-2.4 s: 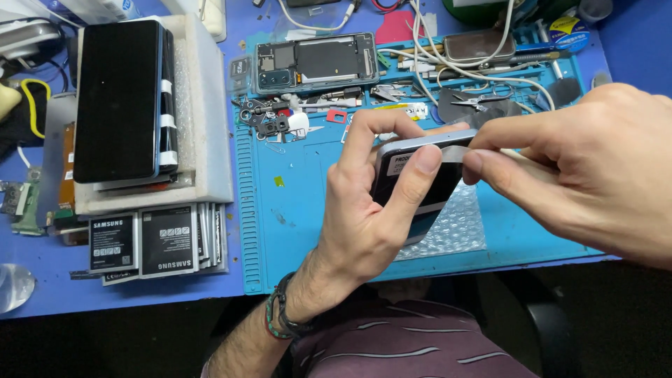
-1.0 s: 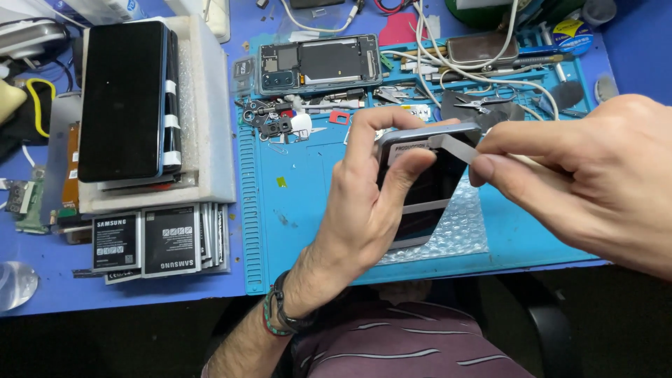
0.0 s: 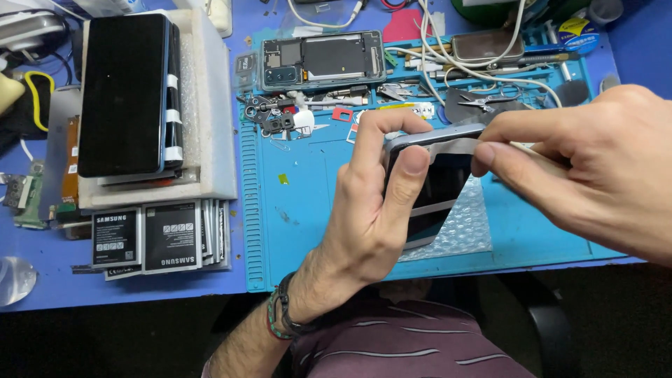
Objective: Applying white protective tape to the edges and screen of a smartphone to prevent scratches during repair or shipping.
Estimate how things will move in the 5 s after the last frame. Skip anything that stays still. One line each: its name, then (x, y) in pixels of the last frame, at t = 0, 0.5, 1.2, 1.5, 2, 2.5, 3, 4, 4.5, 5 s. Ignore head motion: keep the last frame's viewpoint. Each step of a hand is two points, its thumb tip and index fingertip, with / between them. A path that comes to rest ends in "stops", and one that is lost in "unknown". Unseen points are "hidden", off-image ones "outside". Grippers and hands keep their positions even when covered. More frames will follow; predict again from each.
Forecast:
light blue smartphone with taped screen: (433, 186) (437, 185) (435, 181) (440, 183) (438, 200) (446, 241) (442, 226) (463, 242) (483, 232) (466, 164)
roll of white masking tape: (538, 160) (539, 160) (541, 161) (542, 162) (538, 152) (525, 177) (541, 179) (549, 172) (559, 175) (552, 128)
left hand: (419, 154)/(422, 136) (457, 160)/(427, 140) (476, 163)/(432, 145) (455, 152)/(427, 139) (449, 180)/(419, 170) (456, 174)/(430, 170) (456, 165)/(426, 159) (466, 206)/(446, 184) (503, 199)/(482, 156) (479, 138)/(462, 61)
right hand: (481, 148)/(487, 175) (485, 150)/(494, 179) (485, 149)/(497, 173) (486, 149)/(493, 176) (508, 182)/(500, 181) (541, 199)/(507, 224) (537, 198)/(503, 220) (563, 223)/(513, 231) (571, 260)/(526, 263) (506, 206)/(503, 198)

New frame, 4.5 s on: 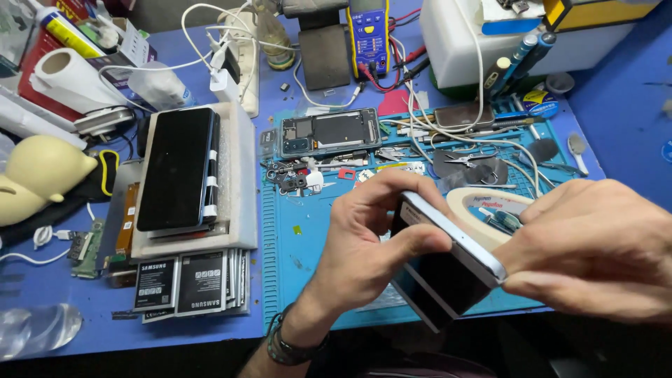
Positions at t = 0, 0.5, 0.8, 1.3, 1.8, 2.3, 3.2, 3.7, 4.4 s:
light blue smartphone with taped screen: (441, 262) (432, 212) (422, 213) (422, 209) (413, 201) (413, 208) (420, 218) (414, 222) (431, 224)
roll of white masking tape: (496, 218) (496, 183) (480, 187) (487, 206) (481, 185) (496, 193) (484, 163) (475, 176) (498, 182)
left hand: (449, 236)/(437, 206) (436, 193)/(422, 139) (436, 248)/(421, 142) (437, 247)/(400, 160) (414, 221)/(407, 148) (401, 225)/(406, 181) (387, 204)/(409, 179) (387, 201)/(403, 186) (416, 210)/(424, 186)
right hand: (509, 282)/(485, 290) (470, 245)/(469, 239) (460, 240)/(448, 235) (469, 248)/(439, 242) (468, 231)/(420, 212) (453, 231)/(427, 200) (479, 190)/(464, 191) (475, 194)/(457, 195) (498, 198)/(482, 205)

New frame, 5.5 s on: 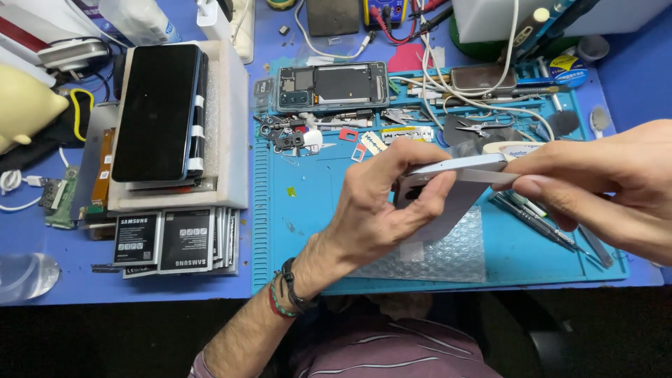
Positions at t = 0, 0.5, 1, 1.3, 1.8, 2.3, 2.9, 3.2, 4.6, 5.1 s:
light blue smartphone with taped screen: (446, 200) (449, 194) (447, 196) (453, 202) (444, 219) (433, 198) (436, 205) (440, 196) (411, 197) (407, 196)
roll of white masking tape: (523, 160) (529, 163) (538, 168) (530, 164) (528, 169) (527, 154) (514, 152) (521, 154) (489, 186) (511, 182)
left hand: (449, 181)/(444, 168) (487, 179)/(441, 176) (483, 188)/(437, 190) (488, 193)/(444, 187) (462, 183)/(415, 177) (471, 177)/(419, 152) (426, 173)/(425, 157) (445, 166)/(429, 142) (438, 269)/(425, 132) (422, 252)/(434, 135)
right hand: (519, 184)/(493, 177) (519, 184)/(496, 187) (514, 171)/(508, 182) (534, 184)/(500, 175) (531, 188)/(502, 186) (503, 171)/(490, 169) (512, 199)/(484, 183) (516, 200)/(492, 183) (456, 251)/(418, 228) (469, 238)/(436, 225)

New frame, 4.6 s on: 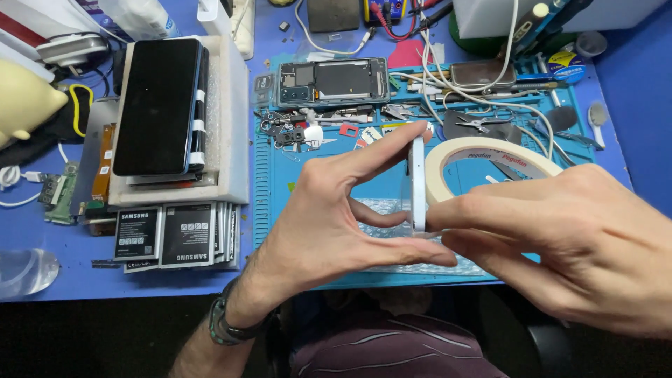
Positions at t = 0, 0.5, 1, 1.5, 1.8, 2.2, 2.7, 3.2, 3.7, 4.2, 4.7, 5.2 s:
light blue smartphone with taped screen: (417, 191) (413, 190) (411, 196) (411, 195) (414, 203) (419, 199) (430, 192) (436, 192) (444, 198) (442, 195) (458, 209) (415, 188)
roll of white masking tape: (494, 181) (516, 177) (502, 130) (491, 138) (491, 137) (499, 145) (517, 145) (522, 147) (532, 155) (528, 162) (517, 186) (561, 173)
left hand: (444, 262)/(430, 127) (428, 246)/(439, 130) (399, 223)/(445, 137) (410, 209)/(436, 133) (418, 191)/(446, 138) (444, 174)/(459, 137) (410, 176)/(440, 144) (475, 161)/(441, 162) (423, 186)/(455, 150) (497, 187)/(486, 131) (510, 207)/(506, 182) (413, 135)/(420, 113)
right hand: (460, 246)/(422, 223) (473, 232)/(441, 220) (473, 157)/(463, 157) (455, 155)/(452, 152) (452, 152)/(454, 146) (465, 157)/(467, 153) (484, 138)/(483, 143) (487, 152)/(493, 157) (499, 158)/(499, 156) (498, 179)/(496, 180) (521, 169)/(503, 187) (560, 164)/(557, 127)

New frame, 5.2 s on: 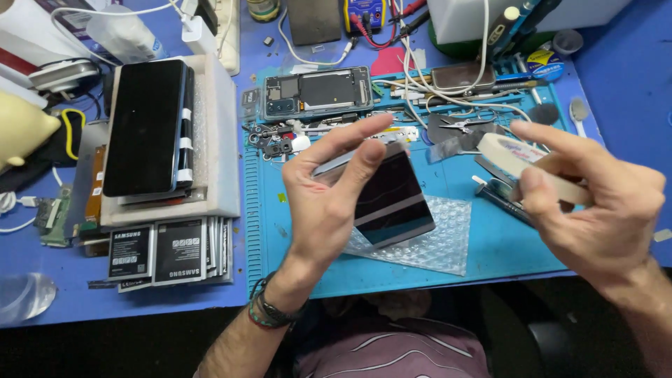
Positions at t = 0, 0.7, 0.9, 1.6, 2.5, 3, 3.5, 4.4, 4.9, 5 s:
light blue smartphone with taped screen: (386, 194) (362, 209) (373, 224) (393, 249) (387, 286) (505, 185) (437, 231) (394, 287) (386, 283) (386, 281)
roll of white masking tape: (533, 170) (558, 91) (547, 98) stops
left hand: (380, 143)/(388, 122) (302, 130)/(337, 117) (367, 152)/(383, 142) (381, 170)/(391, 121) (391, 254)/(397, 226) (378, 306)/(406, 301) (362, 283)/(345, 200) (401, 263)/(397, 250) (392, 251)/(393, 241) (391, 249)/(397, 234)
right hand: (530, 162)/(524, 126) (552, 124)/(550, 105) (483, 151)/(480, 118) (405, 165)/(397, 173) (429, 245)/(430, 221) (562, 173)/(566, 196) (493, 215)/(509, 176) (418, 241)/(420, 241) (446, 176)/(439, 209) (463, 188)/(450, 200)

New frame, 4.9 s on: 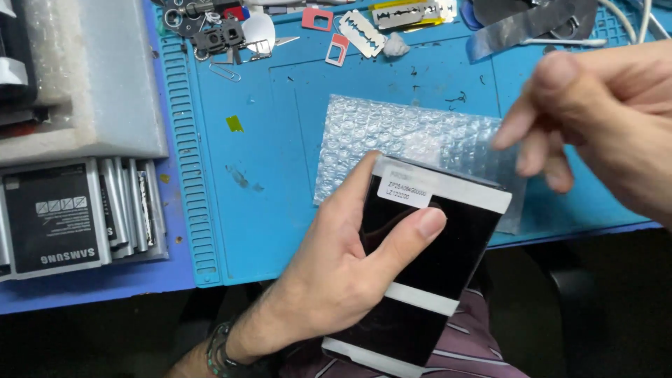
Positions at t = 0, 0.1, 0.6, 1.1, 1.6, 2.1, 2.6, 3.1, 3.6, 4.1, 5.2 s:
light blue smartphone with taped screen: (422, 268) (422, 264) (429, 266) (421, 269) (434, 296) (383, 106) (428, 151) (404, 144) (400, 147) (369, 131) (436, 167)
left hand: (437, 213)/(430, 193) (437, 210)/(436, 181) (449, 222)/(430, 209) (438, 221)/(430, 203) (475, 274)/(463, 262) (373, 85)/(347, 20) (481, 133)/(413, 36) (388, 125)/(353, 65) (388, 141)/(351, 58) (364, 132)/(296, 48) (459, 135)/(375, 35)
right hand: (526, 73)/(492, 136) (544, 98)/(507, 122) (472, 189)/(491, 199) (469, 194)/(469, 195) (458, 212)/(498, 239) (478, 227)/(490, 225) (508, 151)/(545, 221) (508, 199)/(499, 203) (508, 203)/(505, 206) (491, 198)/(487, 174) (479, 153)/(485, 113)

